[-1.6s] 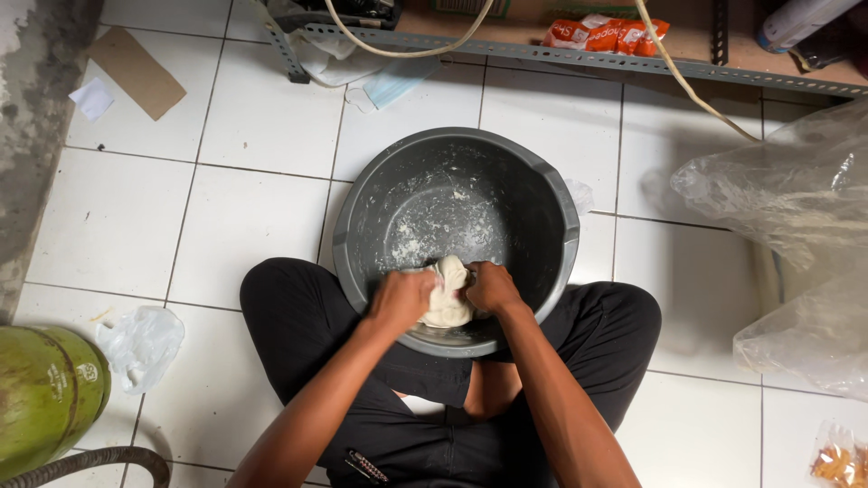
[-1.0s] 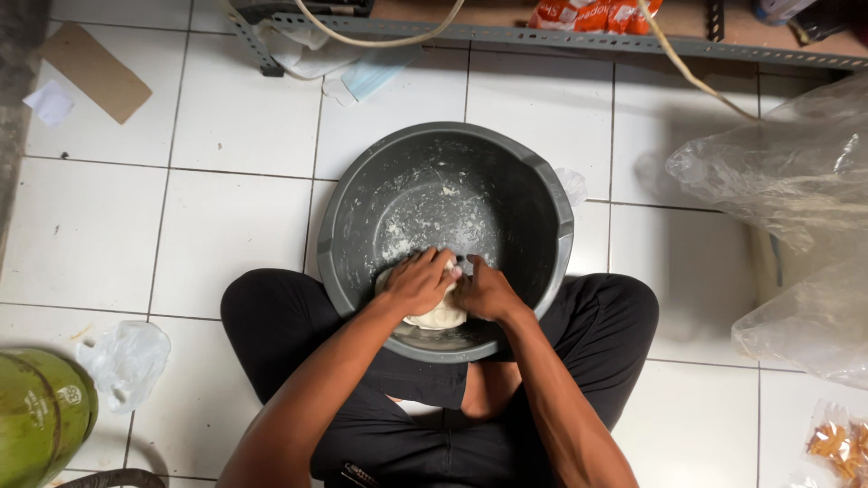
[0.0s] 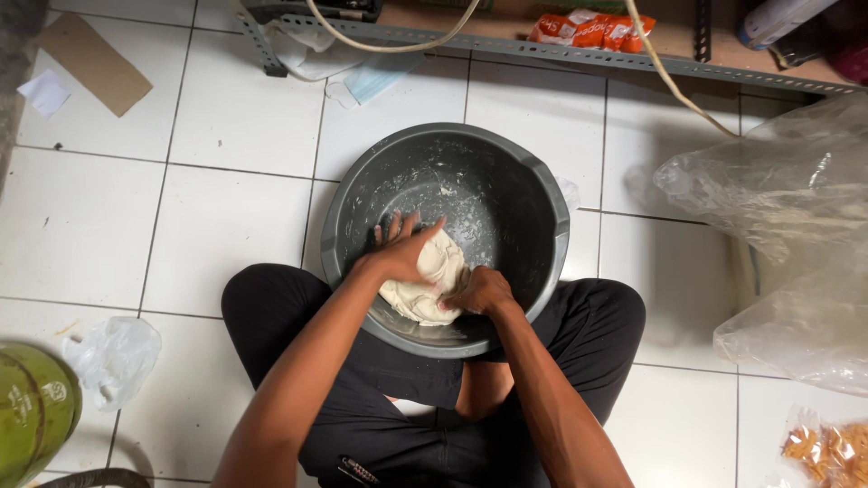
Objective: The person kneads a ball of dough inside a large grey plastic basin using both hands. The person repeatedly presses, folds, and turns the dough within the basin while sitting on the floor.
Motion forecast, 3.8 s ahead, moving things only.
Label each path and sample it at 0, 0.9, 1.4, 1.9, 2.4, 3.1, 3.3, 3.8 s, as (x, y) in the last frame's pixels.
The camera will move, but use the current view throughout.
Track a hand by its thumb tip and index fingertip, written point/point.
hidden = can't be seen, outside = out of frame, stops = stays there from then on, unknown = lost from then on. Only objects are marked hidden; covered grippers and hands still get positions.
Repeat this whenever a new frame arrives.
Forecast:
ball of white dough: (426, 278) (426, 279) (424, 290) (412, 298) (409, 293) (408, 283) (409, 284) (425, 285)
left hand: (437, 288)/(442, 218) (417, 273)/(425, 222) (404, 272)/(387, 251) (394, 281)/(389, 265) (407, 305)/(402, 255) (399, 236)/(388, 249) (411, 248)/(400, 232) (432, 261)/(419, 251)
right hand: (439, 309)/(474, 285) (442, 260)/(467, 242) (411, 272)/(417, 246) (413, 334)/(414, 320) (387, 323)/(417, 270) (407, 250)/(438, 248) (396, 289)/(436, 241) (438, 300)/(461, 254)

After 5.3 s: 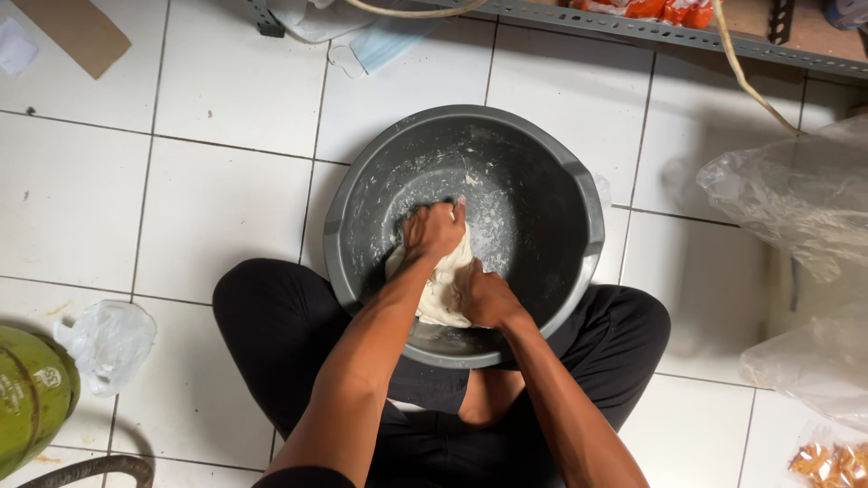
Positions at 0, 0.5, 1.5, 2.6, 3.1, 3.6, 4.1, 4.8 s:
ball of white dough: (438, 277) (435, 298) (435, 291) (437, 273) (427, 288) (417, 296) (410, 287) (416, 282)
left hand: (465, 205)/(457, 226) (449, 324)/(451, 305) (476, 253)/(451, 263) (428, 304)/(404, 220) (389, 290)/(414, 227) (427, 291)/(415, 246) (388, 300)/(414, 236) (387, 278)/(402, 237)
right hand: (462, 300)/(478, 265) (464, 305)/(460, 266) (480, 295)/(482, 294) (423, 252)/(455, 215) (417, 279)/(438, 253) (412, 340)/(422, 345) (371, 302)/(429, 267) (413, 263)/(446, 235)

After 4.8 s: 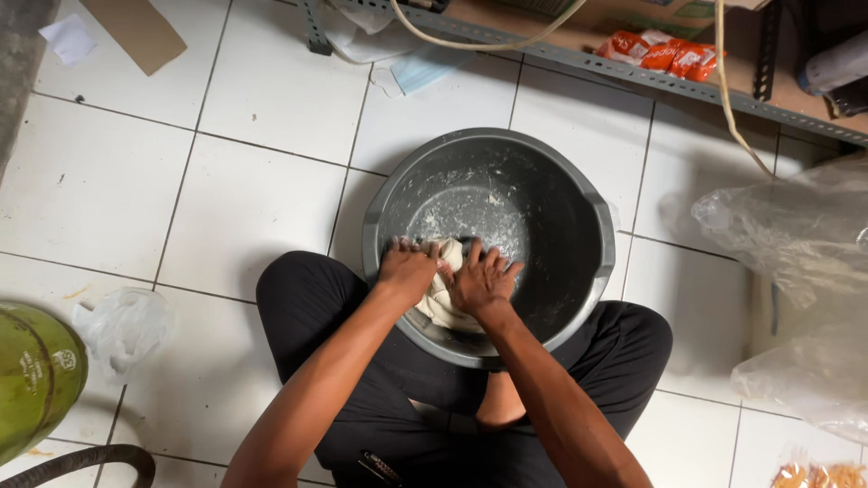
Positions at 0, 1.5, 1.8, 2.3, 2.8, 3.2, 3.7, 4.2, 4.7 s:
ball of white dough: (446, 286) (485, 304) (488, 303) (477, 310) (457, 326) (471, 318) (462, 311) (489, 304) (506, 281)
left hand: (418, 282)/(433, 244) (422, 268)/(413, 275) (499, 261)/(472, 281) (453, 267)/(474, 218) (452, 268)/(477, 220) (442, 252)/(472, 220) (437, 248)/(474, 223) (428, 255)/(474, 222) (434, 252)/(472, 222)
right hand: (447, 267)/(478, 243) (505, 302)/(516, 293) (514, 249)/(512, 257) (467, 305)/(477, 284) (445, 340)/(456, 319) (444, 332)/(465, 278) (427, 335)/(440, 310) (478, 295)/(471, 271) (514, 246)/(526, 240)

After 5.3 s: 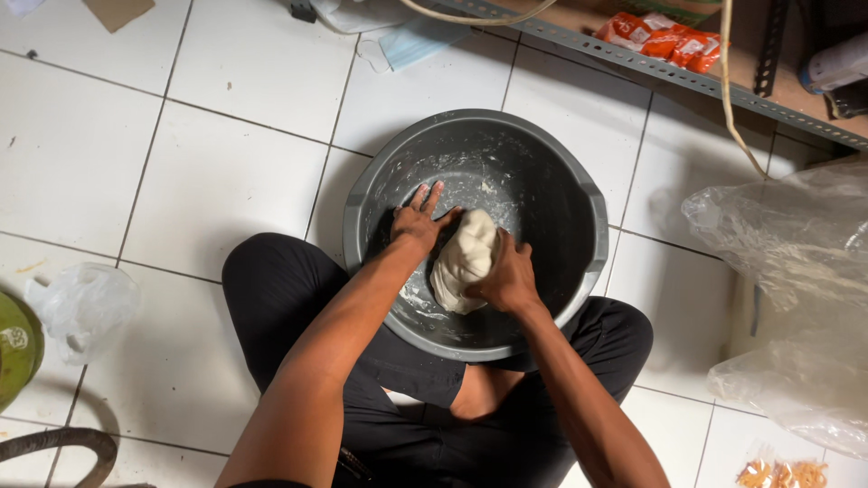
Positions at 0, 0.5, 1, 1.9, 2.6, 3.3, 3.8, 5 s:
ball of white dough: (465, 262) (466, 244) (462, 240) (448, 284) (454, 268) (453, 266) (446, 278) (454, 264)
left hand: (421, 236)/(457, 209) (423, 224)/(447, 205) (415, 225)/(437, 209) (479, 249)/(465, 244) (493, 223)/(471, 239) (472, 240)/(466, 241) (457, 239)/(442, 222) (475, 191)/(463, 211)
right hand: (465, 296)/(499, 229) (465, 246)/(513, 194) (461, 236)/(475, 183) (463, 308)/(500, 274) (466, 301)/(482, 276) (476, 293)/(484, 267) (470, 309)/(479, 284) (466, 305)/(475, 286)

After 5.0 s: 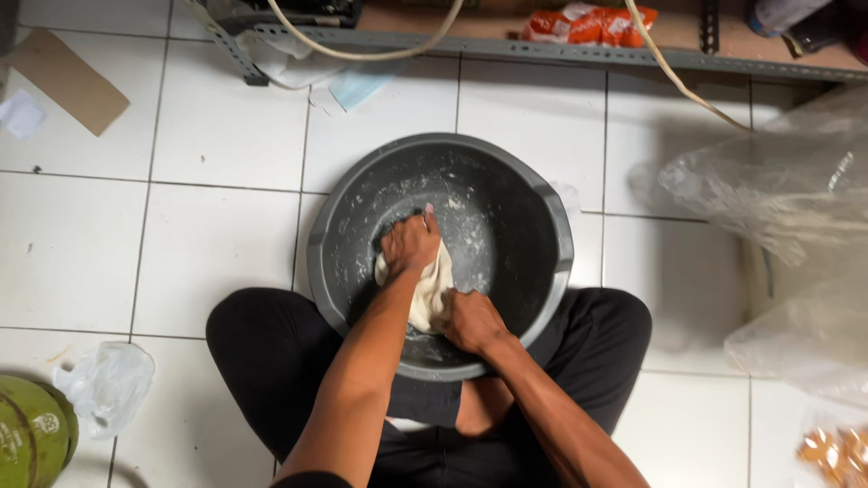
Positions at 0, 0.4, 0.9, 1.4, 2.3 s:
ball of white dough: (425, 283) (433, 286) (428, 282) (429, 288) (415, 268)
left hand: (429, 209)/(427, 230) (434, 221)/(428, 237) (421, 285)/(412, 233) (433, 296)/(409, 233) (434, 246)/(418, 214)
right hand: (442, 322)/(452, 300) (464, 290)/(470, 285) (417, 333)/(435, 283) (463, 279)/(462, 267) (417, 242)/(432, 235)

